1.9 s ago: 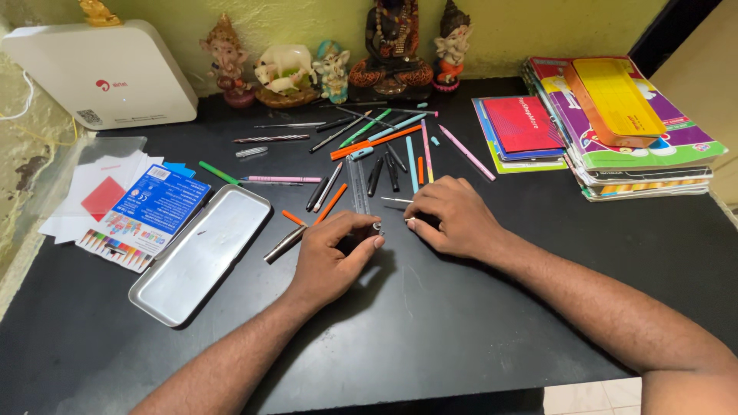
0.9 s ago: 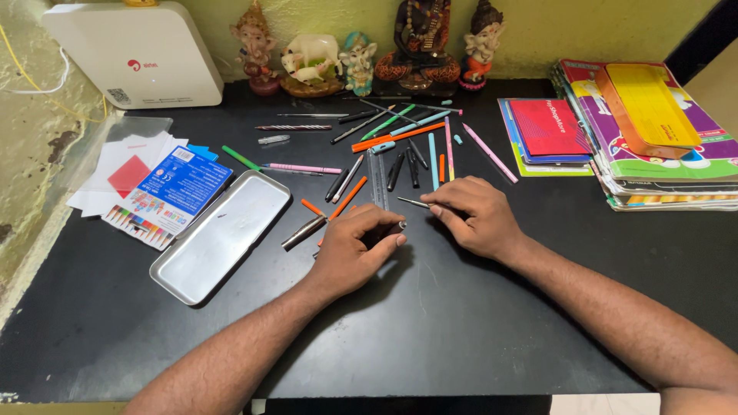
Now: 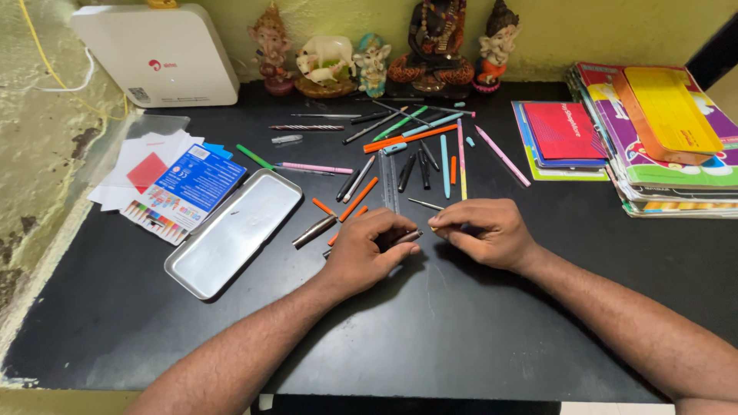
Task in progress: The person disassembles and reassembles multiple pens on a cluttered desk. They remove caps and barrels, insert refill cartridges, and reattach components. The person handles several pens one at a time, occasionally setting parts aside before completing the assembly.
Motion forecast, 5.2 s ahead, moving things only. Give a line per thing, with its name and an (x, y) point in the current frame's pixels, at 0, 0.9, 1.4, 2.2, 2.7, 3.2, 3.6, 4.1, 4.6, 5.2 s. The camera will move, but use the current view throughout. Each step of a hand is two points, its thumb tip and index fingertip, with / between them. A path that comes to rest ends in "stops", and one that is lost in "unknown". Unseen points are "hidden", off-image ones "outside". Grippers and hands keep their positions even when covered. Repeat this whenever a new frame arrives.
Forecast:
brown pen grip section with gold ring: (407, 237) (409, 241) (410, 240) (410, 239) (415, 243) (417, 250) (418, 258) (414, 248) stops
left hand: (417, 251)/(412, 232) (415, 253)/(409, 238) (414, 250)/(412, 238) (409, 248)/(411, 241) (417, 247)/(421, 245) (424, 259)/(424, 249) (431, 269)/(425, 254) (422, 258)/(417, 243) (426, 257)/(419, 239) (424, 254)/(419, 238)
right hand: (446, 231)/(437, 222) (435, 238)/(432, 231) (433, 241)/(430, 234) (442, 234)/(433, 235) (444, 234)/(435, 236) (435, 249)/(436, 240) (436, 255)/(441, 250) (434, 247)/(435, 238) (434, 243)/(440, 236) (433, 241)/(434, 234)

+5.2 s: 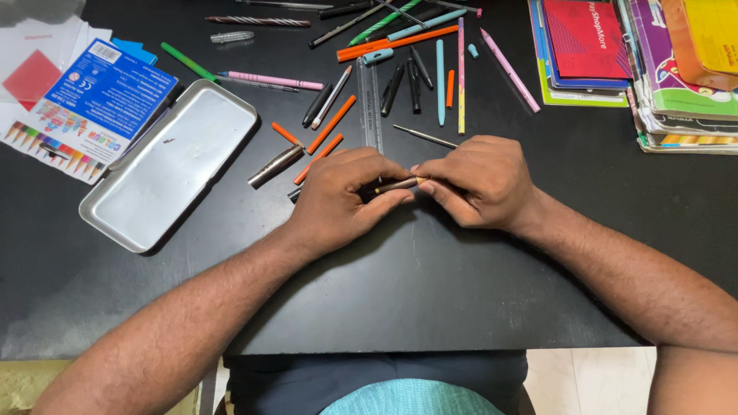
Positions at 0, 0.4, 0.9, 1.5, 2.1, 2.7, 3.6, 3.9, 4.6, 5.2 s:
brown pen grip section with gold ring: (398, 184) (404, 178) (403, 180) (410, 181) (412, 179) (404, 181) (402, 177) (403, 182) (408, 200) (414, 188)
left hand: (409, 199)/(403, 179) (408, 188)/(404, 181) (412, 205)/(401, 179) (411, 204)/(402, 185) (409, 191)/(403, 192) (407, 197)/(400, 188) (408, 189)/(398, 182) (409, 196)/(401, 187) (420, 216)/(421, 197) (420, 217)/(409, 182)
right hand: (421, 183)/(422, 174) (425, 176)/(426, 166) (428, 172)/(432, 170) (436, 175)/(442, 175) (432, 176)/(440, 174) (427, 184)/(430, 183) (423, 183)/(423, 176) (426, 188)/(424, 185) (433, 193)/(433, 212) (438, 186)/(429, 202)

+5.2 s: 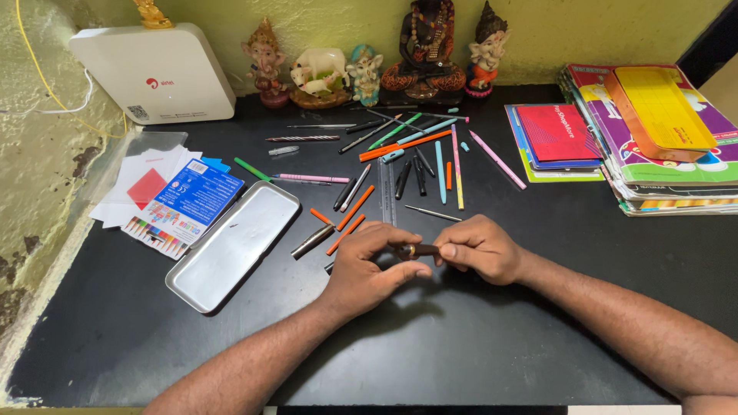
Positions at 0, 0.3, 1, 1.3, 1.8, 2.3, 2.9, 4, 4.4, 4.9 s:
brown pen grip section with gold ring: (423, 250) (425, 257) (395, 225) (395, 230) (384, 213) (386, 223) (388, 221) (397, 236) (402, 235) (413, 243)
silver pen refill: (434, 213) (434, 213) (434, 213) (427, 208) (434, 195) (437, 204) (430, 213) (421, 232) (429, 230) (433, 236)
left hand: (427, 273)/(417, 244) (426, 270)/(424, 250) (394, 233)/(397, 215) (394, 236)/(385, 215) (384, 223)/(390, 201) (387, 233)/(383, 221) (390, 230)/(387, 219) (403, 242)/(399, 233) (405, 241)/(402, 232) (410, 254)/(411, 241)
right hand: (444, 248)/(440, 264) (445, 254)/(442, 271) (475, 187)/(470, 184) (446, 215)/(449, 206) (455, 202)/(459, 200) (470, 201)/(465, 195) (464, 206)/(458, 202) (446, 237)/(428, 227) (444, 235)/(441, 225) (436, 239)/(433, 232)

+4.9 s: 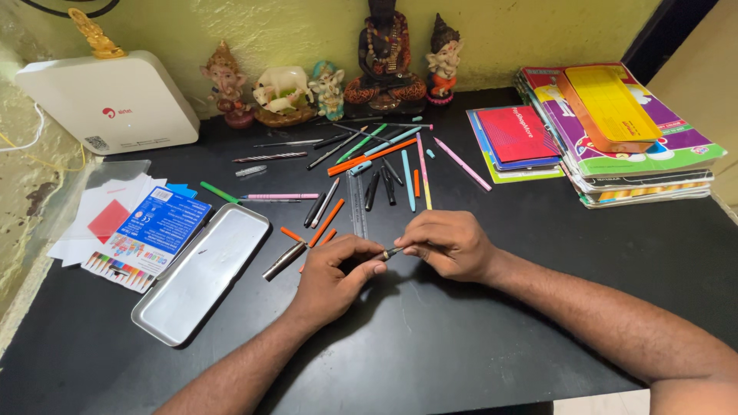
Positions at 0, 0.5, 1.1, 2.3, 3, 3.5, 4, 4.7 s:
brown pen grip section with gold ring: (384, 256) (389, 264) (390, 276) (351, 242) (351, 238) (355, 241) (325, 222) (283, 211)
silver pen refill: (399, 248) (397, 254) (398, 264) (332, 210) (332, 209) (335, 211) (303, 194) hidden
left hand: (382, 267)/(382, 254) (388, 280)/(391, 256) (394, 284)/(400, 263) (340, 228)/(345, 214) (340, 228)/(313, 190) (343, 231)/(328, 197) (315, 209)/(296, 184) (270, 195)/(253, 181)
right hand: (405, 250)/(402, 243) (403, 251)/(401, 246) (402, 261)/(402, 252) (410, 242)/(399, 220) (452, 185)/(444, 173) (448, 190)/(440, 179) (445, 194)/(439, 186) (421, 227)/(411, 218)

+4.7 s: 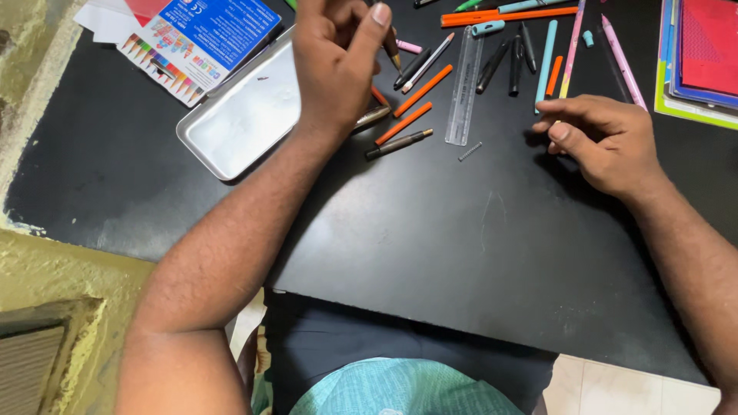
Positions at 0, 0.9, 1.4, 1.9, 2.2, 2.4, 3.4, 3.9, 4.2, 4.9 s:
brown pen grip section with gold ring: (391, 46) (388, 1) outside outside hidden outside outside outside hidden hidden
brown and black pen barrel with gold end: (399, 144) (385, 130) (585, 32) outside outside outside hidden hidden hidden hidden
left hand: (381, 13)/outside (392, 16)/outside (421, 13)/outside unknown
right hand: (553, 128)/(542, 111) (412, 153)/(410, 141) (605, 53)/(623, 12) unknown

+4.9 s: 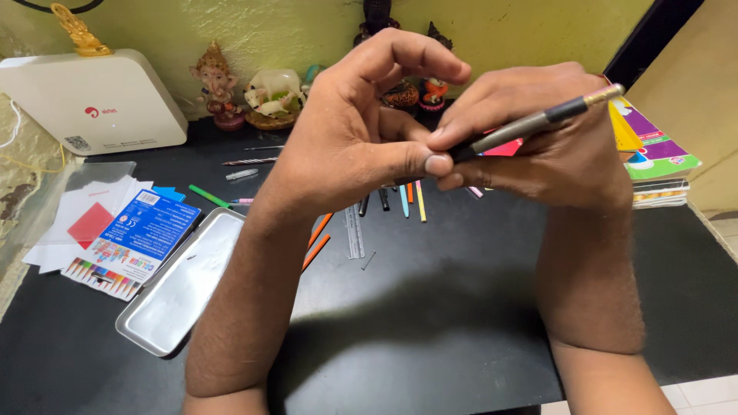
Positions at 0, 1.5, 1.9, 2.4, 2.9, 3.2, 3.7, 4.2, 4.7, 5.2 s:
brown pen grip section with gold ring: hidden (429, 118) (405, 106) (393, 99) (400, 101) (365, 94) (356, 95) (375, 100) (365, 94) (372, 99)
brown and black pen barrel with gold end: (530, 123) (538, 86) (513, 74) (496, 73) (487, 89) (466, 75) (462, 73) (460, 89) (460, 76) (453, 82)
left hand: (448, 160)/(445, 73) (457, 130)/(457, 107) (441, 109)/(441, 92) (426, 102)/(425, 80) (429, 108)/(423, 82) (399, 97)/(398, 72) (394, 97)/(392, 72) (402, 109)/(399, 80) (396, 98)/(392, 74) (400, 105)/(397, 82)
right hand: (443, 178)/(442, 134) (480, 93)/(501, 98) (529, 86)/(517, 48) (540, 70)/(539, 60) (536, 50)/(531, 94) (532, 64)/(535, 71) (514, 81)/(531, 50) (508, 63)/(517, 100) (507, 82)/(516, 63) (494, 69)/(509, 77)

